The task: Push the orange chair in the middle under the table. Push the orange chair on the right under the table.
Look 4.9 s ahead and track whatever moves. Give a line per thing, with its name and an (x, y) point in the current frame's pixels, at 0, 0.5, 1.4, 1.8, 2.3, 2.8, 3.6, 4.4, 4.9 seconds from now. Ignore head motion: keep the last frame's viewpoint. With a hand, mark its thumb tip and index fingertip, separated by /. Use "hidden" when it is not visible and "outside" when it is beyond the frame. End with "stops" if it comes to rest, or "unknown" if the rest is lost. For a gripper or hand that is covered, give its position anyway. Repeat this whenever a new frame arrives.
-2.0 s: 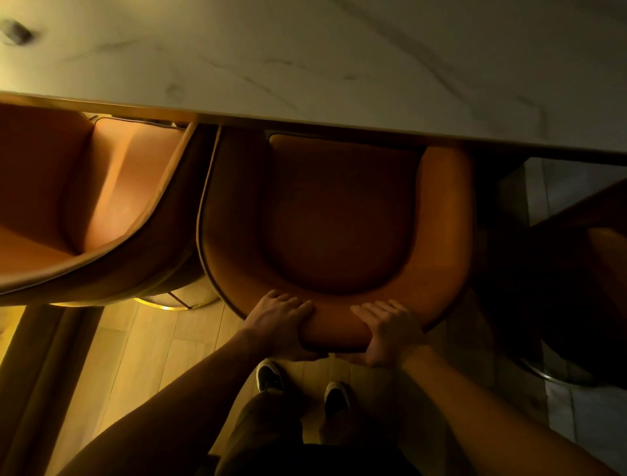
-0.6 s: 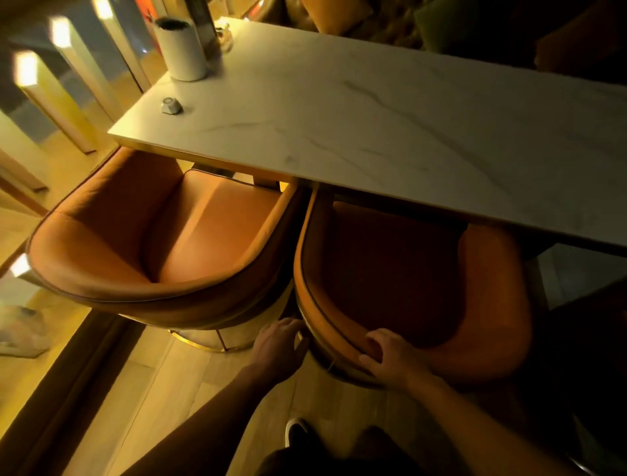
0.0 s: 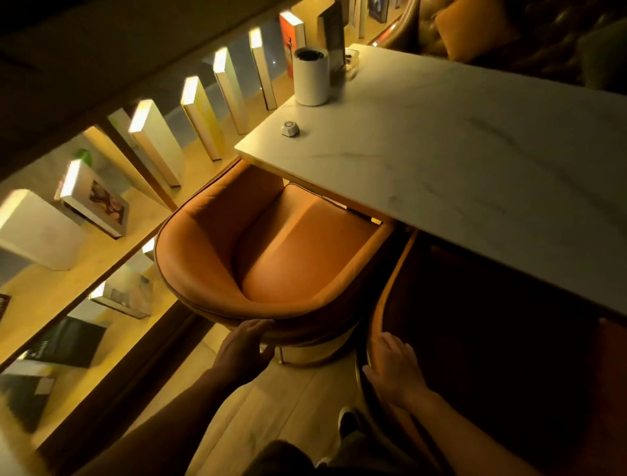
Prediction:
orange leather armchair: (274, 255) (274, 253) (272, 254) (271, 257) (267, 258) (270, 254) (278, 241) (278, 241) hidden
left hand: (274, 347)/(277, 321) (222, 314)/(232, 274) (172, 295)/(194, 273) (176, 296)/(190, 284) (173, 311)/(194, 292) (183, 299)/(202, 284) (211, 304)/(241, 279) (401, 401)/(429, 367) outside
right hand: (362, 361)/(371, 332) (279, 330)/(304, 291) (237, 322)/(242, 290) (241, 323)/(241, 294) (248, 335)/(245, 301) (249, 330)/(250, 297) (240, 293)/(270, 288) (439, 449)/(486, 439) outside

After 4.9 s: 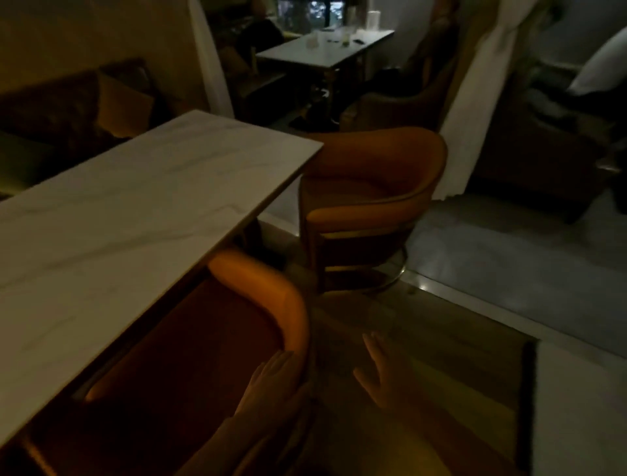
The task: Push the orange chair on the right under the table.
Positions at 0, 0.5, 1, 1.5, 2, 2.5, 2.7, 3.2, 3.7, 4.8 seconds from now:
left hand: (315, 379)/(304, 350) (391, 274)/(380, 266) (428, 206)/(414, 199) (459, 175)/(446, 172) (458, 154)/(449, 152) (444, 154)/(440, 155) (449, 155)/(434, 154) (449, 148)/(430, 151) (450, 152)/(429, 154) (441, 154)/(426, 156)
right hand: (352, 366)/(365, 330) (431, 283)/(437, 262) (454, 202)/(457, 198) (483, 177)/(483, 164) (462, 155)/(459, 141) (445, 150)/(434, 139) (445, 151)/(428, 142) (446, 150)/(428, 145) (451, 153)/(429, 151) (441, 148)/(425, 153)

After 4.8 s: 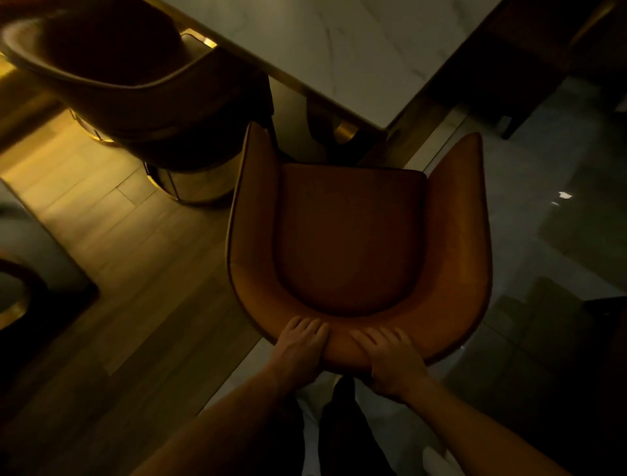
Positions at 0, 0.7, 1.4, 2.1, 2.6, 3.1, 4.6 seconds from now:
orange leather armchair: (355, 250) (340, 261) (310, 269) (311, 261) (302, 252) (281, 236) (281, 240)
left hand: (328, 363)/(330, 324) (272, 378)/(276, 369) (249, 416)/(250, 396) (301, 409)/(290, 397) (260, 388)/(261, 389) (202, 364)/(201, 347) (135, 355)/(157, 294)
right hand: (362, 384)/(354, 336) (317, 429)/(309, 380) (288, 424)/(279, 374) (357, 416)/(335, 372) (331, 396)/(309, 367) (255, 358)/(240, 332) (203, 371)/(231, 319)

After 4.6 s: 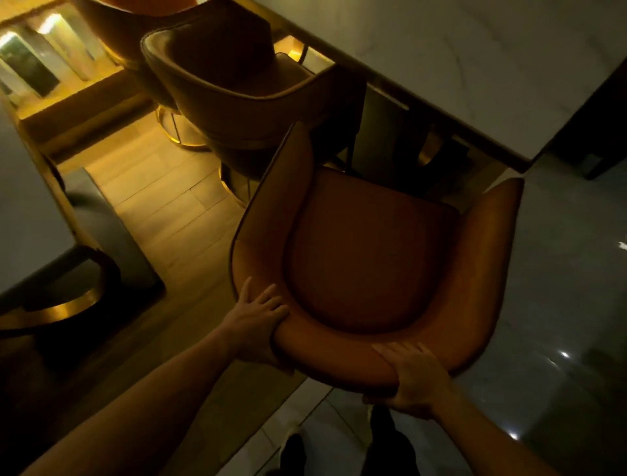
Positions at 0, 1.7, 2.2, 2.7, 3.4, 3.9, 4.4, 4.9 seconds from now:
orange leather armchair: (372, 260) (345, 209) (342, 209) (352, 203) (324, 204) (333, 189) (340, 174) (345, 166)
right hand: (367, 402)/(371, 344) (301, 305)/(329, 278) (297, 298)/(324, 275) (298, 300)/(325, 277) (275, 288)/(315, 268) (276, 262)/(315, 258) (281, 239)/(319, 232) (289, 227)/(325, 224)

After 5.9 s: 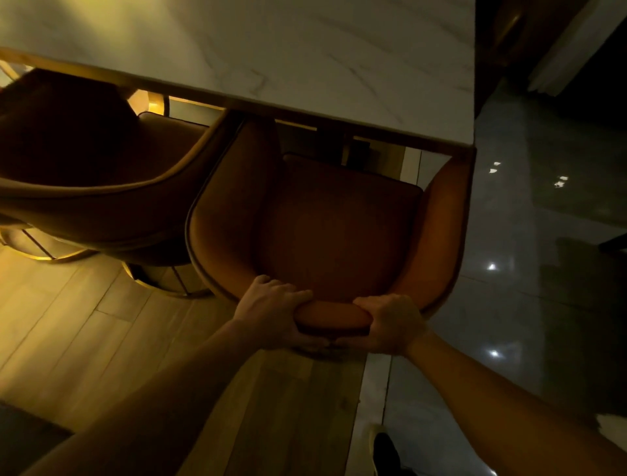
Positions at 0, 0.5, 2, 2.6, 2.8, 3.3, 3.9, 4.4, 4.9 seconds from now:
orange leather armchair: (331, 236) (341, 217) (345, 210) (364, 210) (368, 209) (354, 203) (352, 200) (360, 202) (353, 209)
left hand: (328, 343)/(316, 290) (347, 318)/(327, 276) (348, 318)/(316, 275) (347, 321)/(311, 267) (342, 322)/(310, 267) (342, 324)/(313, 268) (368, 306)/(360, 278) (434, 315)/(400, 296) (448, 310)/(415, 292)
right hand: (337, 338)/(353, 307) (356, 317)/(367, 288) (357, 315)/(360, 278) (386, 321)/(377, 276) (406, 316)/(387, 276) (405, 315)/(380, 277) (451, 290)/(413, 264) (466, 232)/(428, 224) (476, 217)/(436, 217)

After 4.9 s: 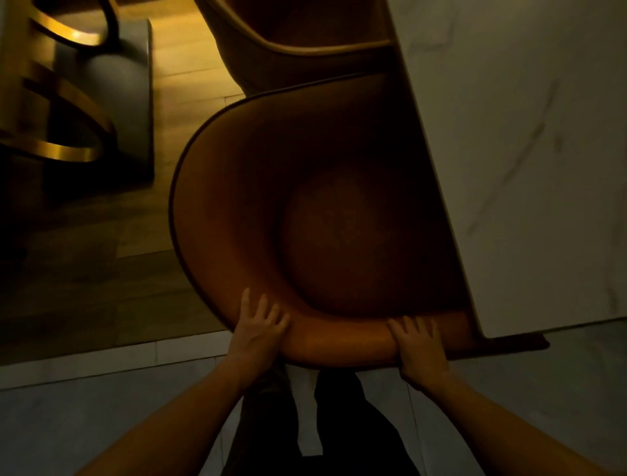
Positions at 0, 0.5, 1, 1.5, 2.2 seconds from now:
orange leather armchair: (328, 231) (321, 228) (327, 225) (330, 232) (325, 254)
left hand: (260, 365)/(271, 328) (230, 356)/(251, 316) (253, 351)/(267, 322) (256, 344)/(271, 319) (279, 317)/(285, 317)
right hand: (410, 378)/(392, 331) (376, 363)/(364, 327) (397, 351)/(379, 316) (396, 354)/(380, 318) (385, 348)/(382, 352)

